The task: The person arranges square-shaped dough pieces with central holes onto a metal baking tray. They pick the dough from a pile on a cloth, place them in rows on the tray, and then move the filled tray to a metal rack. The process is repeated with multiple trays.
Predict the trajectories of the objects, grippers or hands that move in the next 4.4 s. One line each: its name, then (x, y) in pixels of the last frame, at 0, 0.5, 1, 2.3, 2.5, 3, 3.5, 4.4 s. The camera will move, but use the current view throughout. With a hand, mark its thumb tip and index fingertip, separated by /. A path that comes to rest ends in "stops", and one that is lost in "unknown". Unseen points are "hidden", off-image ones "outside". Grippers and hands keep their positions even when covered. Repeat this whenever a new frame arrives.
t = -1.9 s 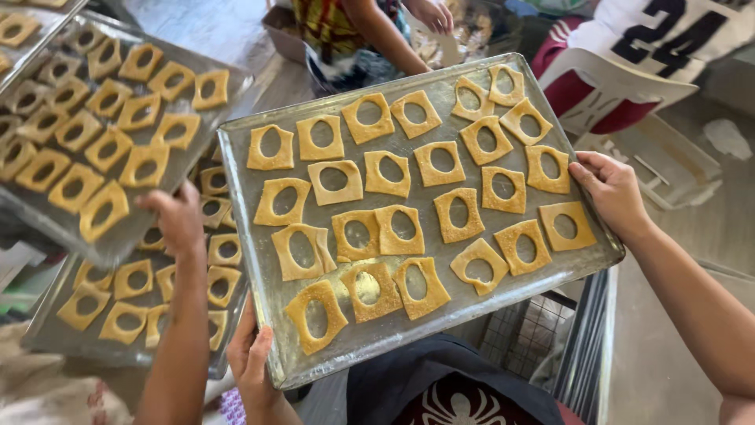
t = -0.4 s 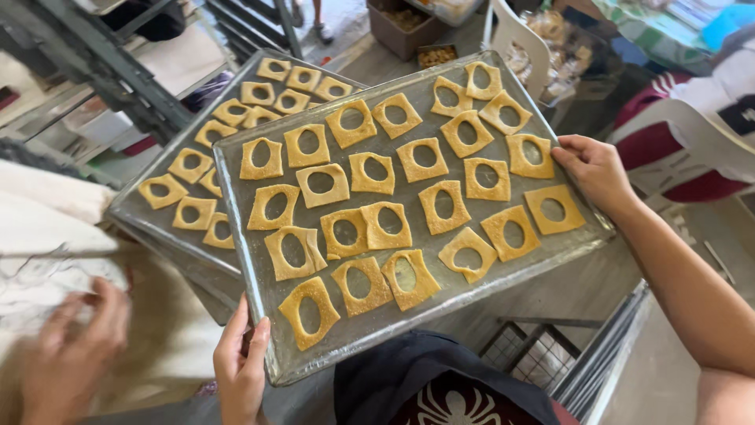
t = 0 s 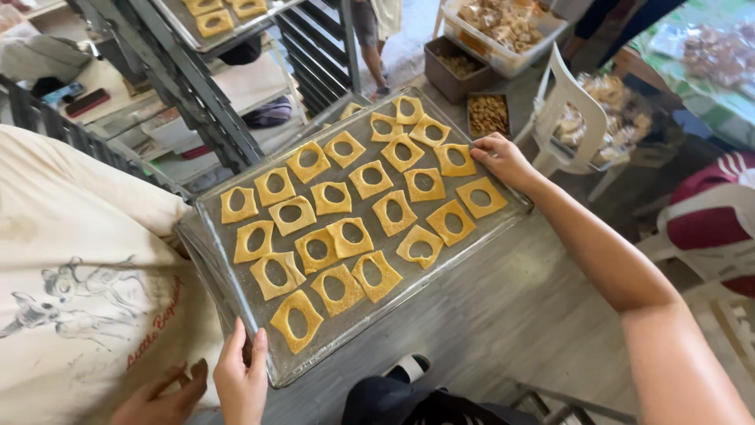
metal baking tray of dough squares: (360, 230) (345, 230) (385, 243) hidden hidden hidden hidden hidden
left hand: (263, 332)/(243, 315) (262, 343)/(236, 330) (510, 391)/(525, 364) outside outside outside outside outside
right hand: (475, 152)/(474, 148) (450, 158)/(451, 154) (569, 207)/(582, 189) outside outside outside outside outside

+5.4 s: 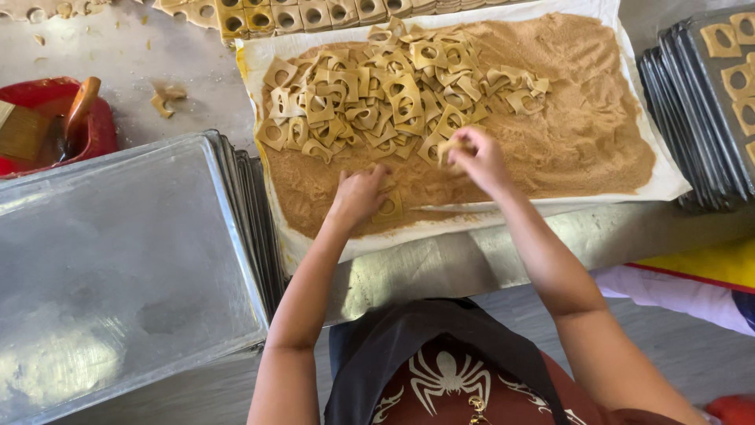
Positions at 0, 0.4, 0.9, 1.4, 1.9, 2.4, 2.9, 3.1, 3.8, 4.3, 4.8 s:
bunch of holed dough squares: (385, 183) (379, 179) (346, 151) (310, 119) (270, 83) (314, 166) (333, 147) (362, 151) (336, 166) (354, 180) (326, 164)
bunch of holed dough squares: (452, 153) (423, 154) (401, 163) (365, 116) (329, 68) (325, 98) (384, 136) (395, 149) (405, 138) (372, 176) (437, 120)
left hand: (385, 196)/(385, 171) (378, 192)/(383, 172) (344, 200)/(334, 170) (305, 125)/(309, 98) (287, 89)/(262, 57) (319, 185)/(312, 159) (355, 156)/(328, 131) (383, 161)/(352, 132) (345, 179)/(336, 151) (347, 193)/(350, 161) (337, 165)/(325, 145)
right hand: (450, 151)/(448, 142) (424, 165)/(422, 154) (395, 176)/(390, 168) (339, 106)/(316, 100) (324, 68)/(328, 58) (321, 106)/(318, 90) (382, 136)/(379, 125) (391, 136)/(388, 126) (394, 152)/(393, 140) (383, 188)/(367, 164) (431, 122)/(437, 104)

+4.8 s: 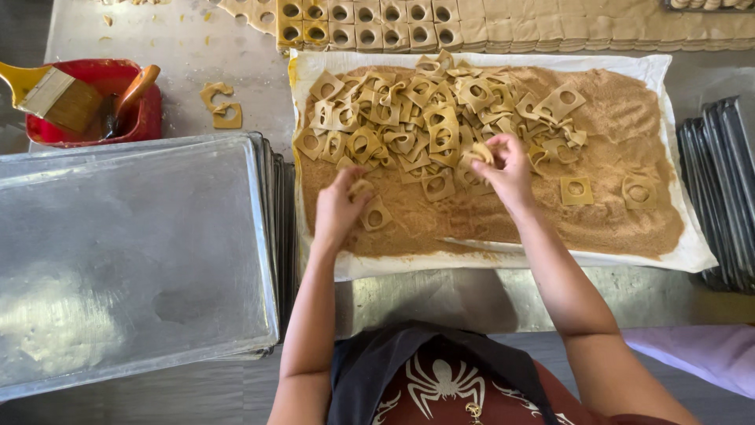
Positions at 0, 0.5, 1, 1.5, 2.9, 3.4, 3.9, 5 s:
bunch of holed dough squares: (360, 188) (369, 202) (354, 179) (330, 130) (344, 184) (355, 179) (332, 149) (194, 191)
bunch of holed dough squares: (477, 159) (448, 186) (420, 158) (377, 110) (394, 181) (417, 131) (374, 102) (301, 174)
left hand: (371, 190)/(362, 169) (385, 227)/(388, 203) (365, 190)/(351, 164) (344, 145)/(325, 122) (346, 201)/(359, 174) (363, 189)/(355, 165) (347, 160)/(329, 135) (185, 185)/(188, 143)
right hand: (470, 160)/(479, 144) (454, 209)/(438, 189) (424, 156)/(421, 148) (367, 126)/(372, 107) (404, 209)/(388, 175) (413, 129)/(425, 105) (378, 116)/(369, 82) (312, 186)/(287, 170)

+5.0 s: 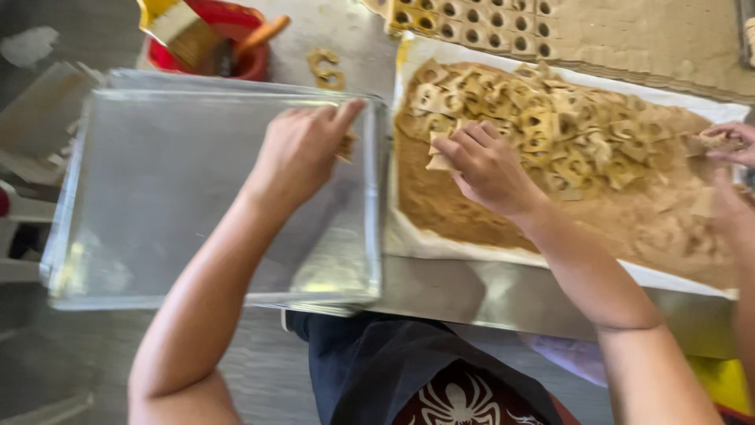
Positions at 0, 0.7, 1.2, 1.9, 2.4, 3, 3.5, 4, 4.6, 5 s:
bunch of holed dough squares: (346, 146) (151, 161) (104, 172) (86, 242) (70, 283) (143, 283) (243, 172) hidden hidden hidden
bunch of holed dough squares: (444, 151) (194, 141) (168, 158) (191, 232) (157, 265) (241, 153) (222, 197) hidden hidden hidden
left hand: (337, 139)/(358, 100) (145, 142)/(146, 123) (102, 177)/(90, 154) (80, 239)/(74, 223) (65, 279)/(61, 269) (133, 276)/(143, 271) (237, 161)/(243, 155) (219, 269)/(233, 257) (242, 267)/(244, 256) (271, 188)/(281, 187)
right hand: (445, 165)/(437, 144) (197, 124)/(180, 109) (185, 163)/(166, 148) (195, 227)/(178, 209) (172, 271)/(156, 251) (246, 147)/(242, 137) (233, 210)/(234, 199) (242, 243)/(240, 228) (230, 216)/(237, 207) (430, 155)/(431, 147)

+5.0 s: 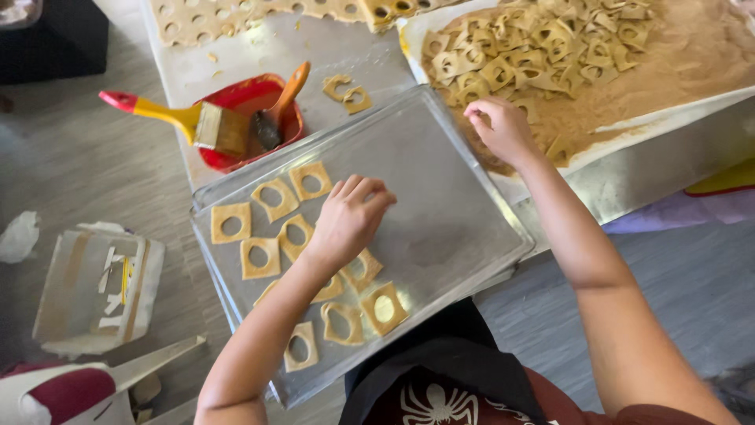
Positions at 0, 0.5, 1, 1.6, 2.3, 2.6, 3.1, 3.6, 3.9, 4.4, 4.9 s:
bunch of holed dough squares: hidden hidden (457, 127) (461, 81) (483, 123) (481, 119) (478, 141) (465, 144) (459, 142) hidden hidden
bunch of holed dough squares: hidden (499, 113) (503, 121) (506, 114) (509, 103) (515, 134) (516, 133) (518, 134) (540, 75) (511, 85) (523, 100)
left hand: (378, 207)/(389, 200) (445, 83)/(442, 60) (463, 142)/(464, 143) (473, 92)/(462, 74) (487, 128)/(478, 132) (480, 124)/(472, 122) (481, 151)/(476, 135) (491, 156)/(481, 125) (477, 159)/(467, 127) (452, 126)/(452, 114) (474, 75)/(472, 60)
right hand: (473, 118)/(469, 112) (508, 105)/(508, 95) (515, 137)/(506, 132) (510, 122)/(506, 115) (515, 112)/(511, 107) (531, 153)/(517, 148) (527, 136)/(521, 130) (522, 145)/(512, 128) (539, 71)/(536, 69) (512, 97)/(511, 82) (520, 122)/(521, 110)

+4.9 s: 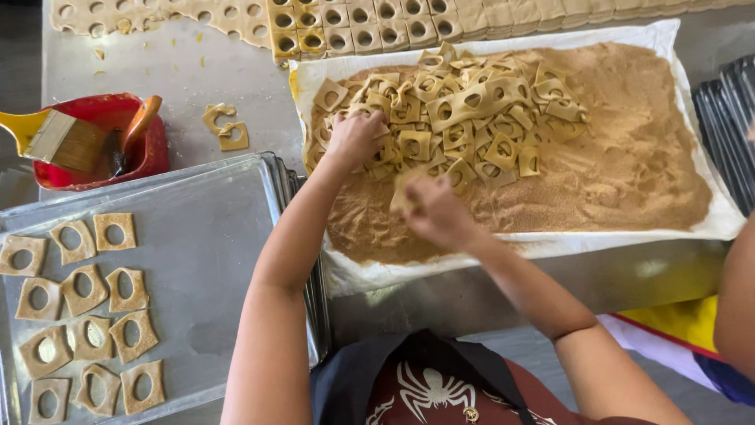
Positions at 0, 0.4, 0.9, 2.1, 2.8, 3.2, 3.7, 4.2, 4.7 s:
bunch of holed dough squares: hidden hidden (357, 149) (341, 110) (357, 185) (349, 197) (344, 171) (375, 147) (389, 162)
bunch of holed dough squares: (408, 191) (443, 190) (436, 204) (412, 119) (411, 180) (403, 152) (426, 139) (443, 179) (421, 195)
left hand: (381, 142)/(381, 125) (381, 197)/(394, 172) (363, 163)/(361, 139) (351, 121)/(344, 103) (364, 193)/(362, 183) (355, 222)/(368, 216) (356, 179)/(353, 164) (381, 151)/(378, 129) (398, 191)/(402, 165)
right hand: (400, 214)/(403, 202) (450, 188)/(456, 178) (436, 214)/(438, 200) (414, 138)/(412, 111) (415, 194)/(408, 174) (396, 161)/(404, 140) (418, 148)/(429, 130) (434, 189)/(438, 170) (428, 205)/(424, 189)

